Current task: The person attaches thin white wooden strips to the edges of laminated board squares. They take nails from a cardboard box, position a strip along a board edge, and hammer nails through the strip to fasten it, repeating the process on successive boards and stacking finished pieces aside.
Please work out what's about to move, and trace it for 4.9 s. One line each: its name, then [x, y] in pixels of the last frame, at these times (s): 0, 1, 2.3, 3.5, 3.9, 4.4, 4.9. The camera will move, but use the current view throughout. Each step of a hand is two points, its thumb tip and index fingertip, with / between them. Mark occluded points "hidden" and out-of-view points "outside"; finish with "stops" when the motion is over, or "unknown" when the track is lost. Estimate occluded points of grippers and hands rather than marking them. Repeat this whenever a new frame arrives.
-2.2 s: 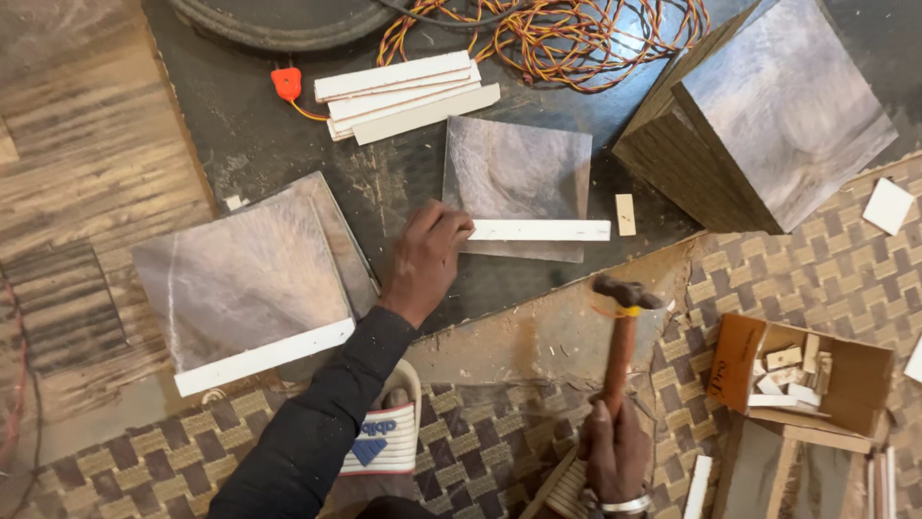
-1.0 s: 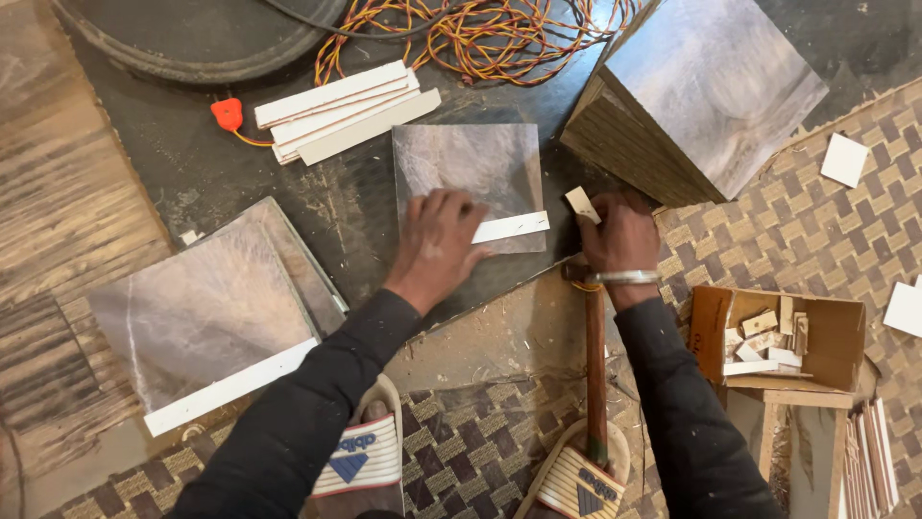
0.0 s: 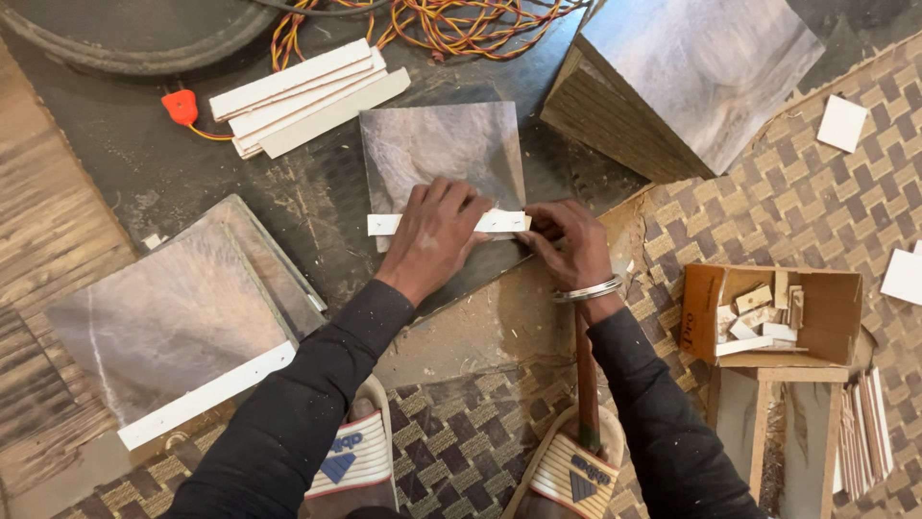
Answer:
wooden-handled hammer: [586, 360] [586, 360] [586, 360] [586, 360] [586, 360] [628, 314] [574, 292]
left hand: [482, 239]/[487, 201] [488, 246]/[489, 214] [490, 247]/[490, 217] stops
right hand: [519, 228]/[523, 201] [523, 231]/[521, 206] [517, 225]/[522, 202] [522, 252]/[524, 218] [581, 319]/[623, 284] [580, 403]/[586, 389] [575, 365]/[557, 386]

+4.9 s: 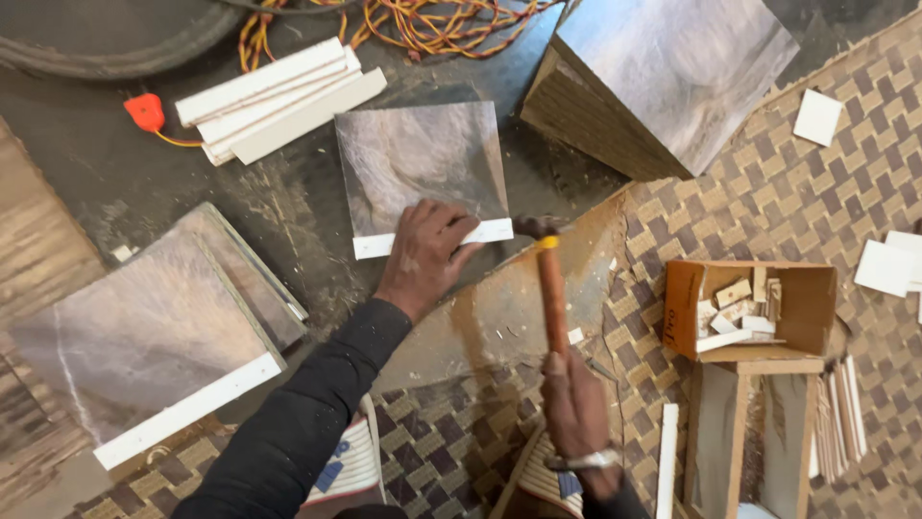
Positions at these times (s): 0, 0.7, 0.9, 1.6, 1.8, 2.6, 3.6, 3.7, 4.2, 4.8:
wooden-handled hammer: [553, 303] [545, 292] [584, 313] [612, 302] [546, 294] [539, 290] [531, 299] [531, 296] [547, 297] [529, 289]
right hand: [562, 363]/[544, 383] [556, 347]/[546, 366] [572, 356]/[560, 366] [602, 355]/[585, 378] [554, 332]/[548, 356] [555, 344]/[561, 357] [555, 339]/[553, 361] [553, 344]/[558, 357] [564, 343]/[567, 352] [554, 335]/[562, 344]

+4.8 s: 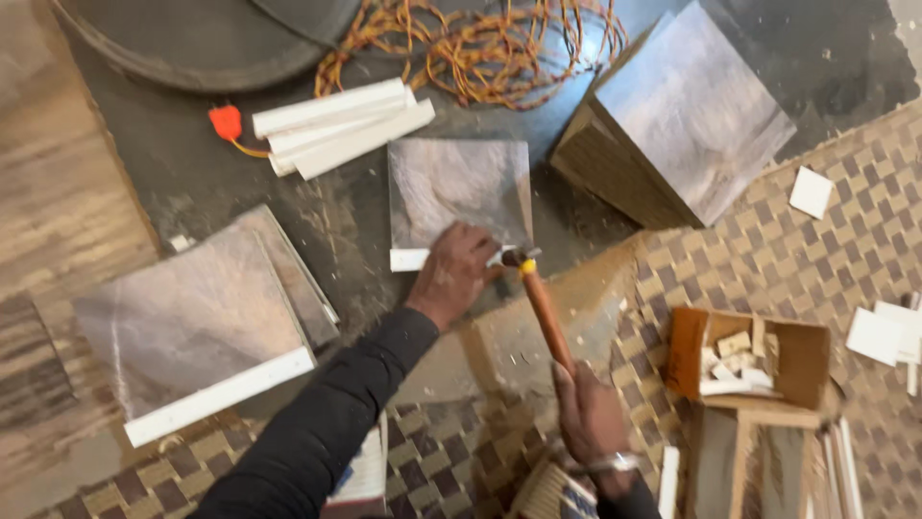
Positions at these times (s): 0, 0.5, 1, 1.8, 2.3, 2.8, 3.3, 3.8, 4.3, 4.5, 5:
wooden-handled hammer: [546, 317] [573, 328] [543, 322] [548, 310] [601, 287] stops
small white wooden piece: hidden hidden hidden hidden hidden hidden hidden [653, 319] [394, 272] [388, 271] [410, 264]
left hand: [505, 268]/[502, 245] [505, 271]/[500, 245] [500, 268]/[501, 246] [486, 262]/[498, 239] [409, 275]/[408, 231] [406, 270]/[401, 242] [411, 263]/[403, 213] [444, 300]/[420, 230] [385, 290]/[378, 265] [382, 284]/[375, 257] [422, 276]/[408, 256]
right hand: [560, 371]/[566, 382] [575, 369]/[576, 378] [553, 366]/[561, 379] [556, 355]/[565, 372] [604, 321]/[586, 334] [765, 356]/[772, 355] [716, 319]/[733, 329] [677, 331]/[680, 303] [465, 283]/[466, 232] [470, 257]/[468, 233] [483, 268]/[477, 243]

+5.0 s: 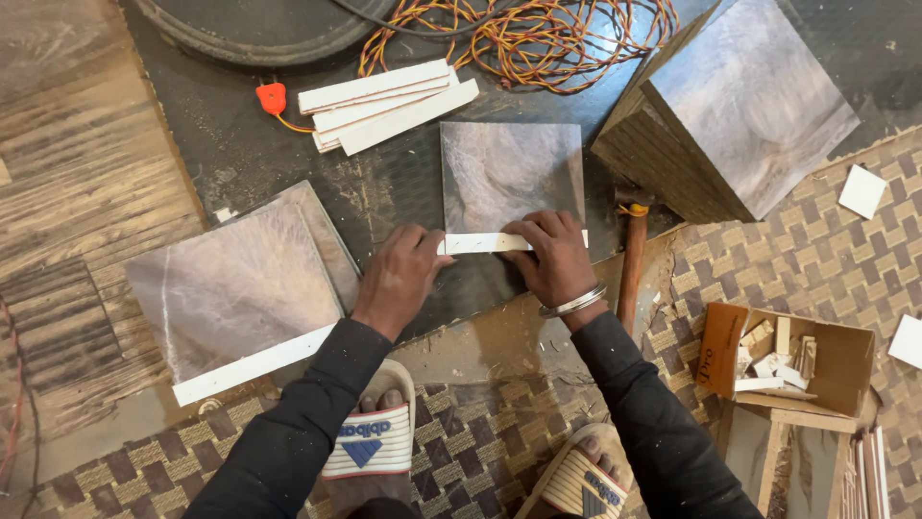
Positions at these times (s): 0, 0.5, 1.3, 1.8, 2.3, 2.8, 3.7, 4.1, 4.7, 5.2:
wooden-handled hammer: [631, 270] [631, 270] [631, 270] [631, 270] [631, 270] [631, 270] [631, 270] [634, 266] [545, 303] [536, 295]
left hand: [452, 259]/[439, 238] [458, 252]/[451, 228] [458, 251]/[462, 227] [451, 248]/[458, 230] [451, 244]/[460, 226] [455, 240]/[463, 229] [457, 244]/[466, 232] stops
right hand: [512, 253]/[508, 228] [493, 250]/[497, 222] [490, 256]/[496, 233] [491, 254]/[499, 229] [498, 269]/[504, 221] [490, 181]/[508, 93] [626, 308]/[684, 276] [635, 327]/[612, 328] [550, 358]/[560, 369] [552, 357]/[563, 369]

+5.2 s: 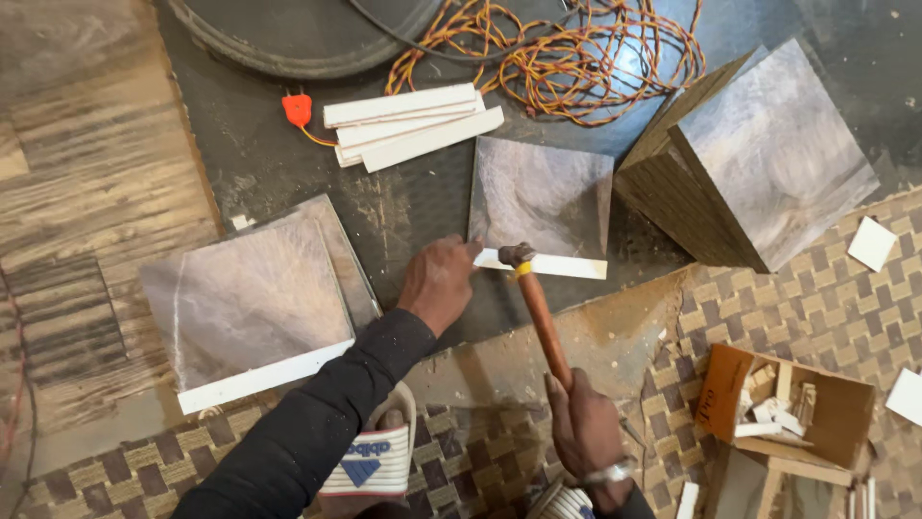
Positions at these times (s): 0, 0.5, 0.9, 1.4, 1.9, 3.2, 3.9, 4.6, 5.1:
wooden-handled hammer: [543, 323] [574, 343] [571, 342] [543, 321] [538, 313] [538, 328] [562, 333] [562, 326] [564, 340]
left hand: [472, 260]/[478, 251] [474, 262]/[480, 253] [473, 257]/[483, 249] [472, 255]/[487, 243] [488, 257]/[486, 228] [490, 262]/[484, 236] stops
right hand: [552, 382]/[561, 395] [567, 382]/[572, 392] [567, 379]/[572, 382] [557, 374]/[570, 378] [553, 366]/[559, 380] [544, 366]/[552, 376] [568, 371]/[566, 381] [566, 371]/[569, 378] [563, 370]/[561, 380]

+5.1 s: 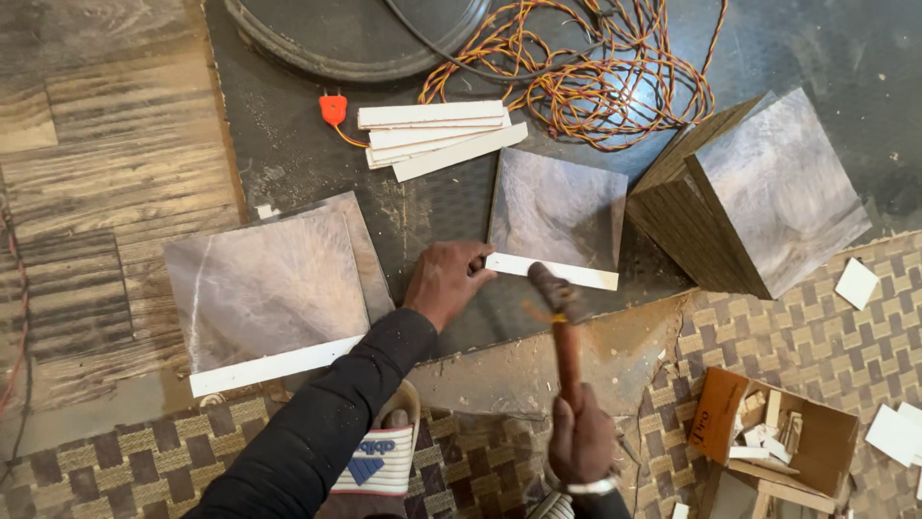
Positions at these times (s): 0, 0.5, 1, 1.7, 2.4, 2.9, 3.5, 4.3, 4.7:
wooden-handled hammer: [566, 353] [535, 330] [547, 316] [565, 383] [587, 402] [591, 394] [595, 395] [591, 398] [588, 398]
marble-patterned laminated board square: [558, 218] [558, 218] [558, 218] [558, 218] [570, 225] [318, 330] [249, 307] [278, 289] [283, 292]
long white wooden strip with nails: [552, 271] [552, 271] [552, 271] [552, 271] [576, 227] [321, 313] hidden hidden hidden
left hand: [493, 275]/[492, 248] [493, 270]/[496, 245] [491, 270]/[494, 245] [492, 271]/[485, 250] [508, 249]/[491, 246] [147, 341]/[189, 338] [115, 258]/[71, 261] [240, 301]/[226, 283] [235, 314]/[228, 291]
right hand: [560, 385]/[556, 396] [551, 375]/[557, 383] [555, 372]/[566, 387] [569, 435]/[568, 455] [557, 433]/[567, 436] [559, 431]/[569, 443] [565, 438]/[571, 450] stops

